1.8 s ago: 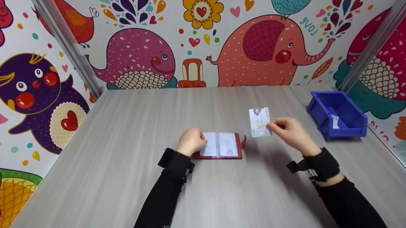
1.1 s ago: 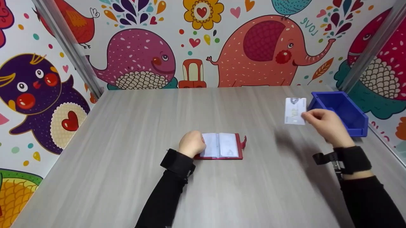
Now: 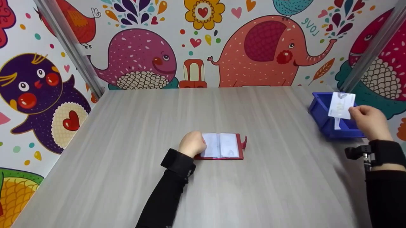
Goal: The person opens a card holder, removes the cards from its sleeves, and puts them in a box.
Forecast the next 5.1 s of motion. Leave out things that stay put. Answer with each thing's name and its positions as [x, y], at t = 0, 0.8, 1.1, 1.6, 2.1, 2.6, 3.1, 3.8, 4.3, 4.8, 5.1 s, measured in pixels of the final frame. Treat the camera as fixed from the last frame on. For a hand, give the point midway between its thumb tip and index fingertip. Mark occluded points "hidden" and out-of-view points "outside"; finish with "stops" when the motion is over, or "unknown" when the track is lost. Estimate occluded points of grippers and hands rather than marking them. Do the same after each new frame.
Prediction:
white VIP card: [341, 105] [355, 110] [355, 111] [341, 123] hidden hidden hidden hidden hidden hidden hidden
right hand: [351, 114] [366, 118] [367, 119] [364, 118] [356, 113] [336, 110] [309, 112] [275, 120] [256, 127] [244, 133] [239, 136]

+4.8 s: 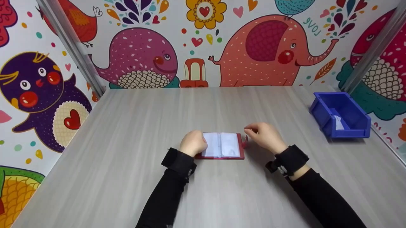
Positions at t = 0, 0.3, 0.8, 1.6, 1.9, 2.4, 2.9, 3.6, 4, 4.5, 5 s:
left hand: [201, 147] [201, 147] [201, 147] [201, 147] [201, 146] [201, 146] [201, 146] [220, 144] [229, 149] [227, 155] [223, 153]
right hand: [245, 133] [240, 136] [235, 139] [234, 140] [235, 145] [234, 149] stops

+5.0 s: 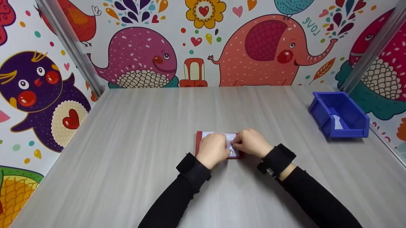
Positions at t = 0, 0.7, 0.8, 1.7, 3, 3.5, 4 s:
left hand: [223, 152] [220, 150] [220, 150] [214, 147] [199, 147] stops

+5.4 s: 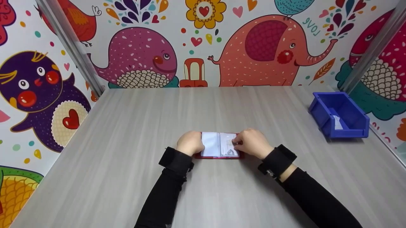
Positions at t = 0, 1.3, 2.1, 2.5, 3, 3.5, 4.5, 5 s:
left hand: [200, 148] [199, 148] [202, 148] [211, 146] [214, 148] [214, 149] [220, 152] [219, 151]

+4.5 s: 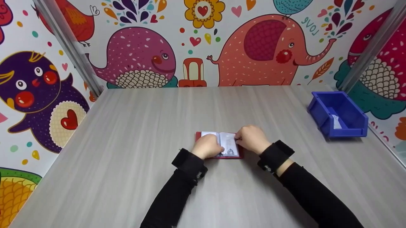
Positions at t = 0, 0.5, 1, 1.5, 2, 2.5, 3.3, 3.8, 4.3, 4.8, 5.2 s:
white VIP card: [228, 144] [227, 144] [223, 144] [219, 143] [216, 142] [214, 141] [217, 127] [222, 124] [225, 125] [227, 128] [228, 129]
left hand: [219, 152] [218, 151] [214, 150] [211, 151] [207, 149] [205, 148] [206, 139] [212, 137] [215, 138] [217, 141] [218, 142]

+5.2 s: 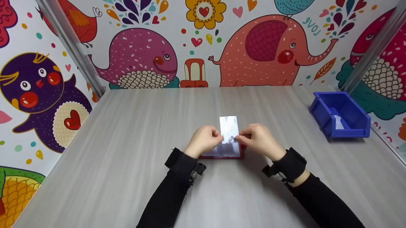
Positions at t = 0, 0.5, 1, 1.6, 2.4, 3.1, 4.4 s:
white VIP card: [229, 130] [230, 128] [238, 124] [269, 115] [313, 106] [340, 103] hidden
left hand: [219, 143] [220, 142] [217, 138] [203, 139] [200, 145] stops
right hand: [238, 143] [238, 141] [248, 135] [278, 126] [319, 119] [347, 116] unknown

